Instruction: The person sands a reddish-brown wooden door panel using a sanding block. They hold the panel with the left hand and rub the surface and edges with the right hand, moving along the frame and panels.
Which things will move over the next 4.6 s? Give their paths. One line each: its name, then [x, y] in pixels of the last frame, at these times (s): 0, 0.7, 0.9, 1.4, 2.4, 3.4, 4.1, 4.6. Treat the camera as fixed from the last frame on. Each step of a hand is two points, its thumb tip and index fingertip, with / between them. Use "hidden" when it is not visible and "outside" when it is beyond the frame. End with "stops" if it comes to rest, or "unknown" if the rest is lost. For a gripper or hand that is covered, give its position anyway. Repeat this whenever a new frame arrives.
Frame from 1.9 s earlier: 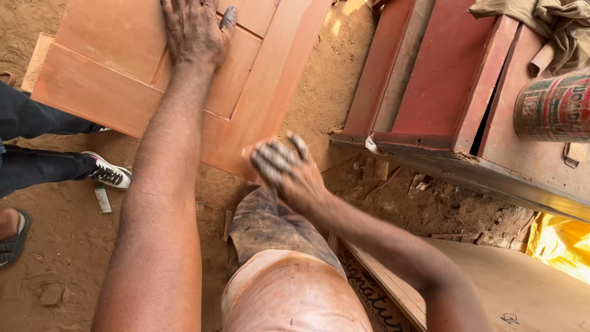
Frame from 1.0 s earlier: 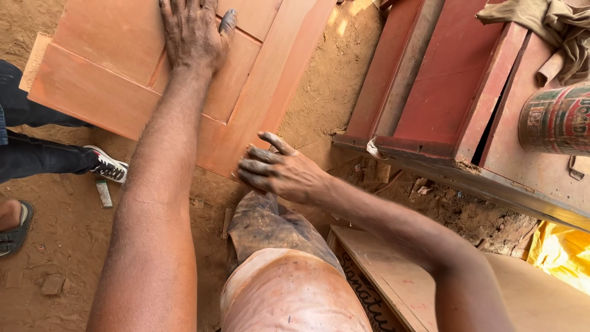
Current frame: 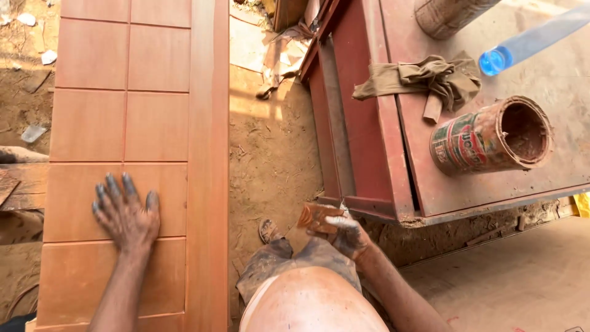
folded reddish-brown sandpaper block: [318, 219] [317, 51] outside outside outside outside outside outside
left hand: [155, 193]/[125, 174] [172, 72]/[143, 52] [171, 77]/[140, 58] outside outside outside outside outside
right hand: [330, 218]/[318, 206] [327, 46]/[316, 43] outside outside outside outside outside outside

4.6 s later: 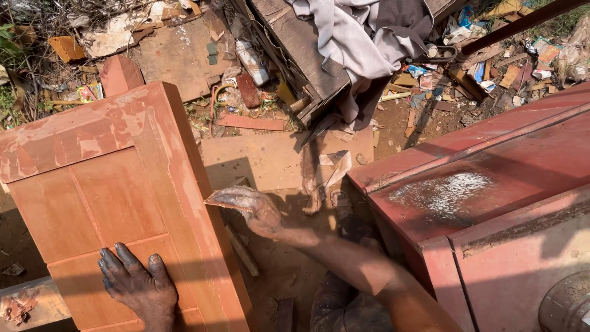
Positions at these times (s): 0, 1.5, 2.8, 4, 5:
folded reddish-brown sandpaper block: [221, 203] [222, 228] [249, 301] outside outside
left hand: [154, 256]/[118, 245] [153, 256]/[118, 247] outside outside outside
right hand: [241, 202]/[216, 188] [246, 249]/[234, 225] [270, 322]/[257, 305] outside outside

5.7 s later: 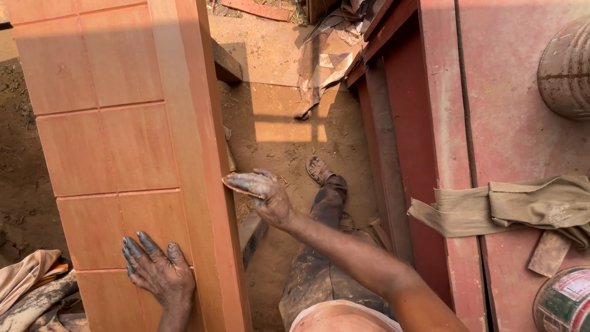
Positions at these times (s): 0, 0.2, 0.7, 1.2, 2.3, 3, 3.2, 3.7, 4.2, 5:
folded reddish-brown sandpaper block: [238, 187] [245, 242] [246, 256] [246, 257] [243, 241] [249, 313] outside outside outside outside
left hand: [173, 245]/[139, 235] [173, 243]/[138, 233] [173, 242]/[138, 231] [171, 240]/[138, 231] outside/[170, 325] outside/[170, 323] outside/[169, 324] outside/[169, 322] outside outside
right hand: [257, 188]/[231, 183] [264, 242]/[238, 236] [259, 256]/[247, 237] [258, 253]/[240, 257] [255, 242]/[238, 240] [263, 329]/[257, 310] outside/[263, 331] outside outside outside

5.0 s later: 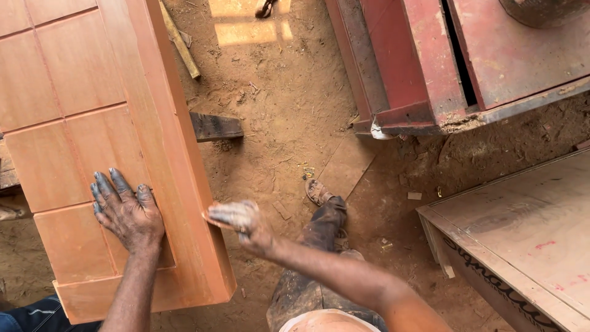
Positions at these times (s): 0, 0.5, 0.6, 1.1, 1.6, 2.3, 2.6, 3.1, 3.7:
folded reddish-brown sandpaper block: [218, 219] [215, 224] [218, 264] [233, 260] [229, 250] [243, 304] [247, 300] [242, 287] [247, 306]
right hand: [238, 217]/[211, 218] [219, 234]/[207, 224] [221, 263]/[209, 256] [247, 258]/[227, 258] [246, 266]/[235, 250] [256, 311]/[235, 308] [261, 316]/[242, 308] [260, 297]/[239, 287] [246, 319]/[248, 303]

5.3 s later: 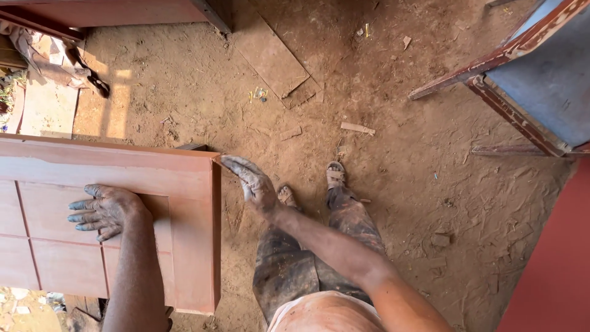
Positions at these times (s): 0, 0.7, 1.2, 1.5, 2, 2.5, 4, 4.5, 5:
folded reddish-brown sandpaper block: [228, 166] [230, 228] [225, 235] [226, 284] [239, 271] [225, 307] [239, 200] [210, 178] [226, 199]
left hand: [107, 235]/[83, 218] [98, 238]/[76, 215] [84, 178]/[79, 181] [98, 169]/[79, 178] [95, 168]/[73, 176] [96, 168]/[71, 178] unknown
right hand: [243, 178]/[228, 163] [244, 236]/[234, 211] [238, 241]/[224, 232] [236, 286]/[224, 276] [244, 279]/[234, 257] [234, 310]/[222, 304] [245, 217]/[227, 203] [207, 202]/[200, 178] [233, 209]/[213, 191]

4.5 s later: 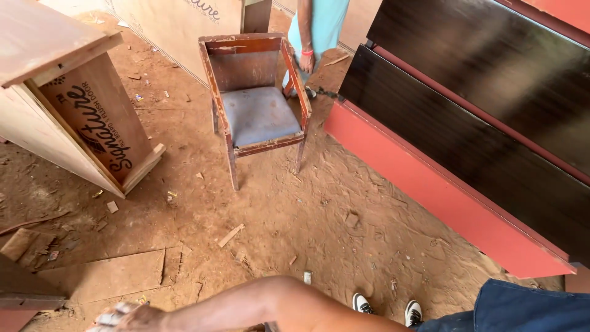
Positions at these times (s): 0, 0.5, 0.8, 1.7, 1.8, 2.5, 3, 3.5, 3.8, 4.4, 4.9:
folded reddish-brown sandpaper block: [103, 323] [132, 323] outside outside outside outside outside outside outside outside outside
right hand: outside [145, 323]/[115, 330] outside outside outside outside outside outside outside outside outside

